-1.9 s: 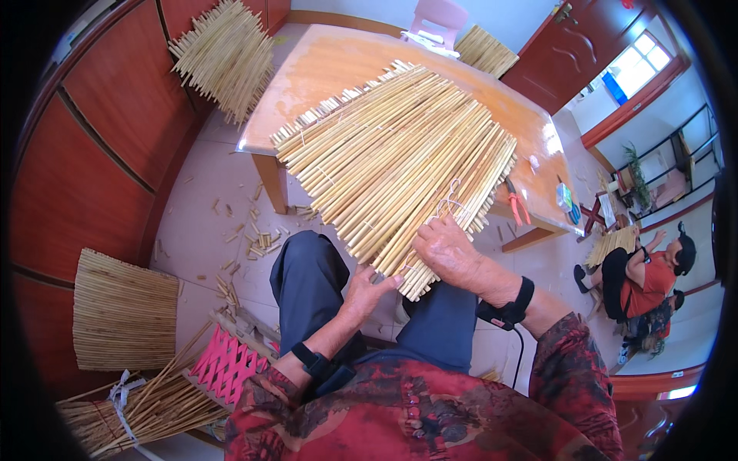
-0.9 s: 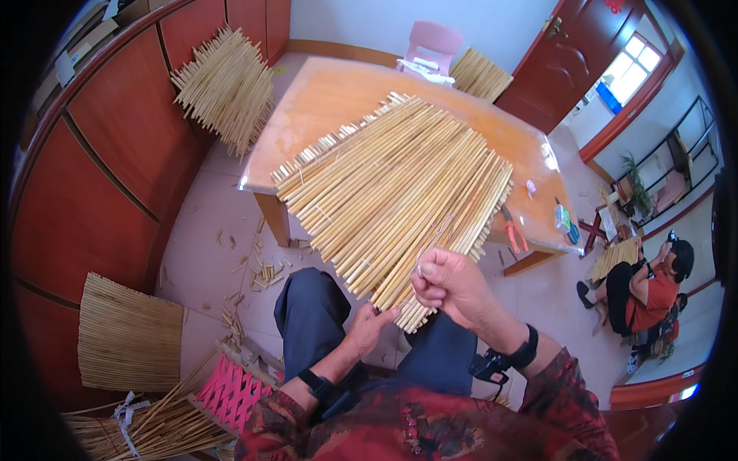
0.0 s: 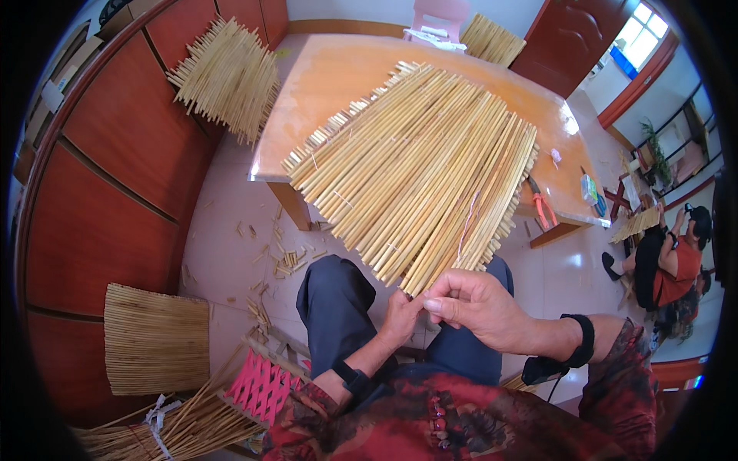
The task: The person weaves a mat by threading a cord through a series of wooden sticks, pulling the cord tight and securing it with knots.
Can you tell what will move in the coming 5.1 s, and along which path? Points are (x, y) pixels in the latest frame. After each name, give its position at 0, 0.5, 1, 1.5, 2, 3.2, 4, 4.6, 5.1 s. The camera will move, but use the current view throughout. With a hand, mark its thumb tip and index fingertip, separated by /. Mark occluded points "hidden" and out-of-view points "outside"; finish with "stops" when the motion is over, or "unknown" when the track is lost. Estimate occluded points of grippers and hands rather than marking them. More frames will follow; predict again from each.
white cord with needle: (466, 230) (468, 245) (504, 265) (495, 276) (492, 269) (476, 252) (475, 288) (488, 249) (488, 257)
left hand: (427, 288)/(431, 284) (423, 295)/(425, 277) (410, 278)/(414, 267) (402, 277)/(407, 268) (398, 279)/(403, 274) (399, 278)/(404, 270) (401, 282)/(406, 275) (403, 280)/(409, 281) (406, 278)/(415, 274)
right hand: (432, 302)/(428, 306) (502, 249)/(497, 251) (531, 291)/(533, 293) (502, 283)/(498, 273) (499, 243)/(498, 238) (480, 160)/(472, 167) (448, 230)/(448, 226) (442, 279)/(441, 273) (441, 291)/(430, 284)

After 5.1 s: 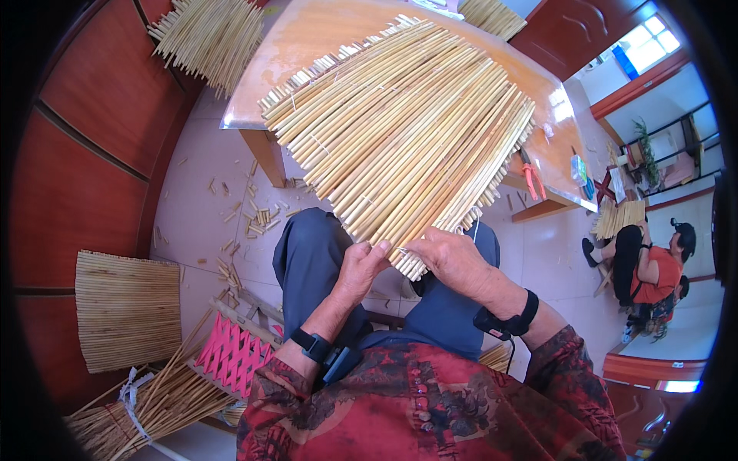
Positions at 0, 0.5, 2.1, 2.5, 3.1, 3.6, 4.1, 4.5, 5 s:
woven stick mat: (401, 138) (401, 138) (399, 138) (395, 137) (394, 139) (420, 141) (613, 81) (646, 68) hidden
white cord with needle: (474, 225) (473, 225) hidden hidden hidden (493, 231) hidden hidden hidden
left hand: (385, 240)/(395, 238) (386, 244)/(393, 236) (398, 243)/(402, 257) (400, 245)/(407, 257) (400, 242)/(409, 250) (427, 239)/(433, 256) (441, 166)/(457, 132) (452, 168)/(468, 143) (456, 61)/outside
right hand: (423, 256)/(411, 249) (425, 255)/(413, 249) (427, 260)/(427, 253) (420, 262)/(420, 256) (430, 274)/(430, 250) (468, 267)/(466, 247) (685, 206)/(700, 185) unknown

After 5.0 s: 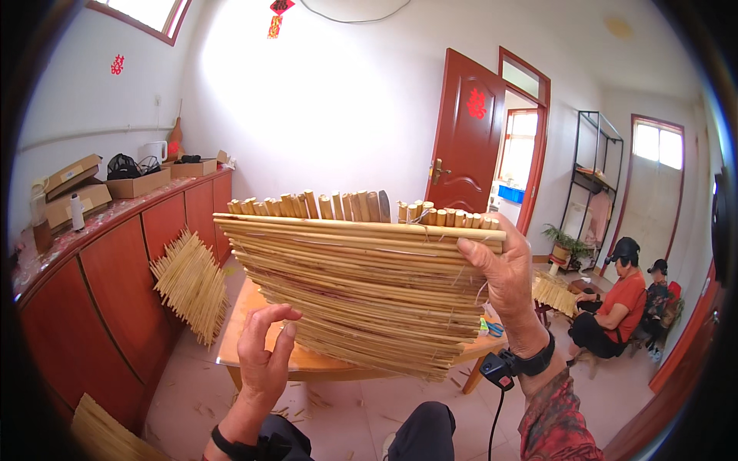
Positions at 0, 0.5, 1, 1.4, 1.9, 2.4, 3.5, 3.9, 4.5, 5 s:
woven stick mat: (363, 282) (344, 276) (353, 292) (328, 302) (284, 435) (289, 429) (290, 420) (287, 424) (285, 423) (279, 424)
white cord with needle: (429, 214) (462, 302) (439, 312) (400, 350) (369, 386) (343, 414) (341, 419) (343, 422) (343, 421) (351, 427)
left hand: (289, 329)/(286, 313) (275, 362)/(268, 352) (287, 372)/(283, 354) (278, 368)/(278, 347) (309, 405)/(307, 384) (314, 406)/(312, 388) (321, 410)/(315, 392) (321, 412)/(315, 394) (322, 413)/(317, 395) (327, 419)/(323, 402)
right hand: (464, 239)/(464, 228) (477, 254)/(474, 246) (460, 274)/(455, 269) (430, 313)/(426, 308) (360, 421)/(356, 413) (355, 421)/(350, 418) (353, 428)/(354, 429) (351, 433)/(355, 432) (351, 433)/(356, 428) (358, 437)/(362, 438)

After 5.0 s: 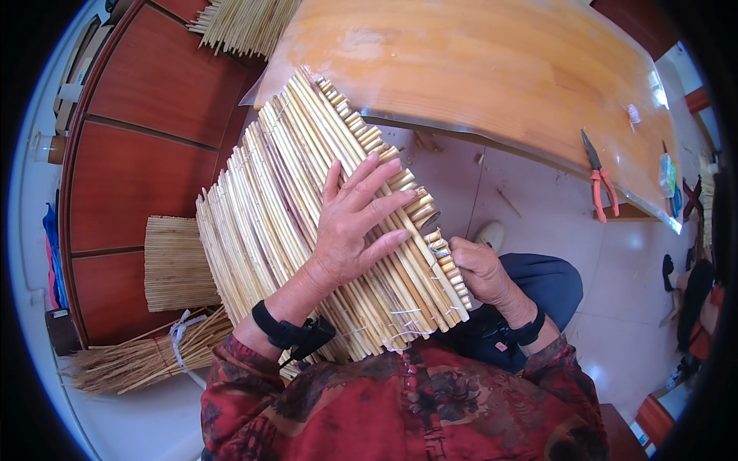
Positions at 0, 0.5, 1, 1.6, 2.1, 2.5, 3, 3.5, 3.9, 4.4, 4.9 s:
white cord with needle: (441, 245) (430, 243) (434, 243) (429, 246) (429, 239) (430, 235) (434, 240) stops
left hand: (403, 232)/(409, 195) (394, 228)/(397, 186) (401, 231)/(399, 187) unknown
right hand: (441, 271)/(448, 271) (436, 279)/(429, 271) (430, 272)/(428, 265) (429, 285)/(421, 270) (428, 269)/(430, 261) (427, 263)/(433, 259) (436, 267)/(427, 264) (442, 272)/(424, 261) (433, 268)/(440, 264) (435, 274)/(428, 265) (433, 271)/(431, 266)

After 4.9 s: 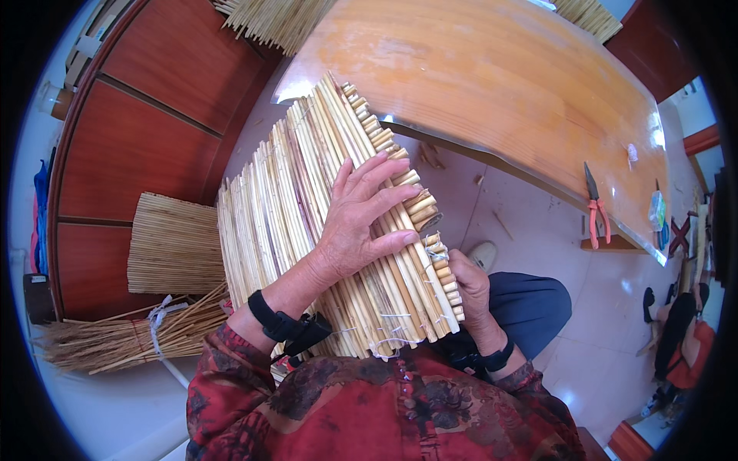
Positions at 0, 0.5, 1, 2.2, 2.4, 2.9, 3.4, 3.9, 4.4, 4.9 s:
white cord with needle: (437, 250) (437, 245) (435, 251) (433, 249) (435, 248) (438, 252) (434, 261) (428, 271) (426, 272) (432, 266)
left hand: (410, 237)/(414, 192) (406, 232)/(413, 190) (412, 239)/(412, 191) (408, 235)/(412, 190) (406, 234)/(413, 191) (415, 243)/(414, 194) (414, 251)/(415, 201) (408, 259)/(411, 206) (407, 263)/(411, 208) (413, 257)/(414, 204)
right hand: (435, 279)/(431, 275) (430, 271)/(435, 271) (439, 277)/(425, 274) (427, 273)/(425, 269) (429, 269)/(428, 267) (433, 272)/(426, 271) (426, 286)/(434, 283) (424, 301)/(427, 295) (419, 302)/(420, 295) (421, 291)/(424, 288)

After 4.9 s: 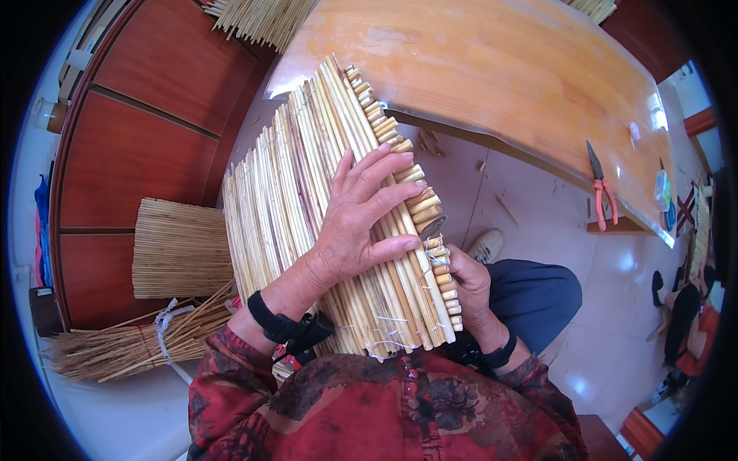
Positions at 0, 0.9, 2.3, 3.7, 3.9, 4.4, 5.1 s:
woven stick mat: (334, 221) (335, 222) (326, 221) (333, 218) (339, 228) (358, 245) (346, 273)
white cord with needle: (438, 254) (443, 258) (449, 253) (450, 233) (430, 244) (416, 267) (414, 312)
left hand: (419, 245)/(417, 191) (419, 248)/(421, 194) (418, 239)/(417, 190) (409, 220)/(424, 188) (420, 214)/(439, 193) (384, 269)/(430, 255) (388, 320)/(425, 321)
right hand: (428, 280)/(431, 277) (440, 293)/(426, 281) (444, 278)/(432, 272) (442, 265)/(446, 258) (430, 276)/(430, 265) (421, 301)/(418, 289) (422, 342)/(418, 335)

